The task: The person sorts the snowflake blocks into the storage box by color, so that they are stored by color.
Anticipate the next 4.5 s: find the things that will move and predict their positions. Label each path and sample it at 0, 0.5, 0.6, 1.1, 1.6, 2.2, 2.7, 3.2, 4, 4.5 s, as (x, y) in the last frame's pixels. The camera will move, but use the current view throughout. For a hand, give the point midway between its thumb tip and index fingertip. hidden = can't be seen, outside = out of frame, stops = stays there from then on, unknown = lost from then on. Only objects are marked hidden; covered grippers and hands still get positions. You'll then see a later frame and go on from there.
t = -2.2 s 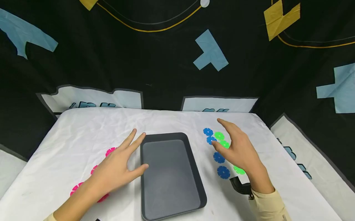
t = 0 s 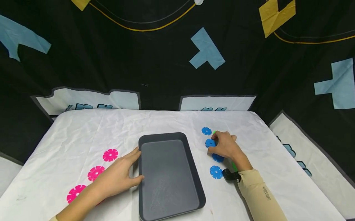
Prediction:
blue snowflake block: (210, 144) (206, 142) (203, 140) (187, 136) (166, 140) (152, 150) (146, 152) stops
right hand: (206, 144) (201, 142) (198, 141) (184, 137) (164, 141) (149, 150) (144, 152) (145, 151) (157, 145) (170, 143)

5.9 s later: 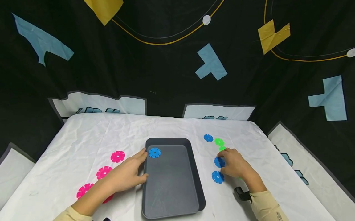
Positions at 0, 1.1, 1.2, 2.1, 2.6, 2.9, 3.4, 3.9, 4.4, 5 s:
blue snowflake block: (220, 162) (215, 158) (214, 156) (190, 149) (173, 150) (164, 155) (154, 162) (152, 167) stops
right hand: (215, 162) (210, 157) (209, 156) (187, 149) (170, 150) (160, 154) (151, 161) (150, 166) (151, 166) (171, 157)

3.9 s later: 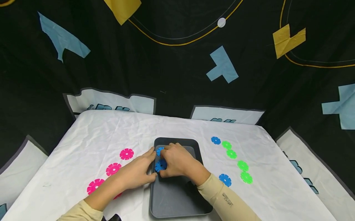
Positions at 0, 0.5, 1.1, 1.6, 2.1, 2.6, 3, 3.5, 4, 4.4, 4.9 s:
blue snowflake block: (225, 180) (225, 180) (225, 180) (225, 180) (225, 180) (226, 181) (226, 180) (225, 176) (218, 171) (209, 170) (197, 168)
right hand: (158, 165) (160, 165) (180, 157) (204, 162) (219, 174) (222, 181) (222, 180) (220, 176) (214, 171) (206, 170) (193, 169)

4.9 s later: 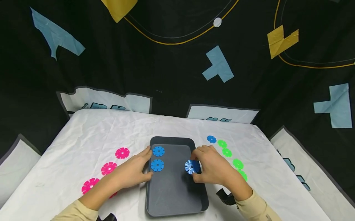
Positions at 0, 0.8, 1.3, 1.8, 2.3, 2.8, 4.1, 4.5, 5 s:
blue snowflake block: (192, 167) (166, 176) (157, 180) stops
right hand: (189, 167) (163, 175) (155, 180) (160, 173) (178, 151) (196, 141) (205, 142) stops

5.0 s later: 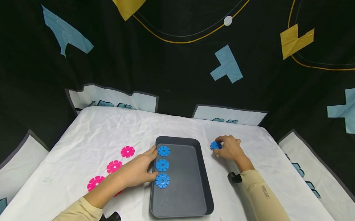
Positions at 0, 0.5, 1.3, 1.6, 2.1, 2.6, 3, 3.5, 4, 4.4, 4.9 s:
blue snowflake block: (216, 146) (214, 146) (196, 163) (189, 170) (176, 183) (166, 201) (162, 204) stops
right hand: (210, 145) (207, 146) (189, 162) (183, 169) (171, 183) (160, 200) (157, 203) (168, 180) (202, 151) (218, 143) (223, 142)

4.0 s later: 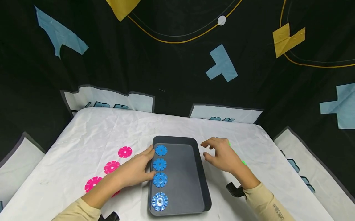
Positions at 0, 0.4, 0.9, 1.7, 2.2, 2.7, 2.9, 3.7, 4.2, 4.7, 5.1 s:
green snowflake block: (225, 144) (225, 144) (225, 144) (223, 144) (221, 143) (218, 143) (214, 142) (195, 139) (177, 145) (172, 150) (172, 151)
right hand: (199, 149) (215, 142) (220, 140) (219, 145) (216, 142) (212, 142) (208, 141) (191, 140) (172, 145) (168, 151) (169, 151)

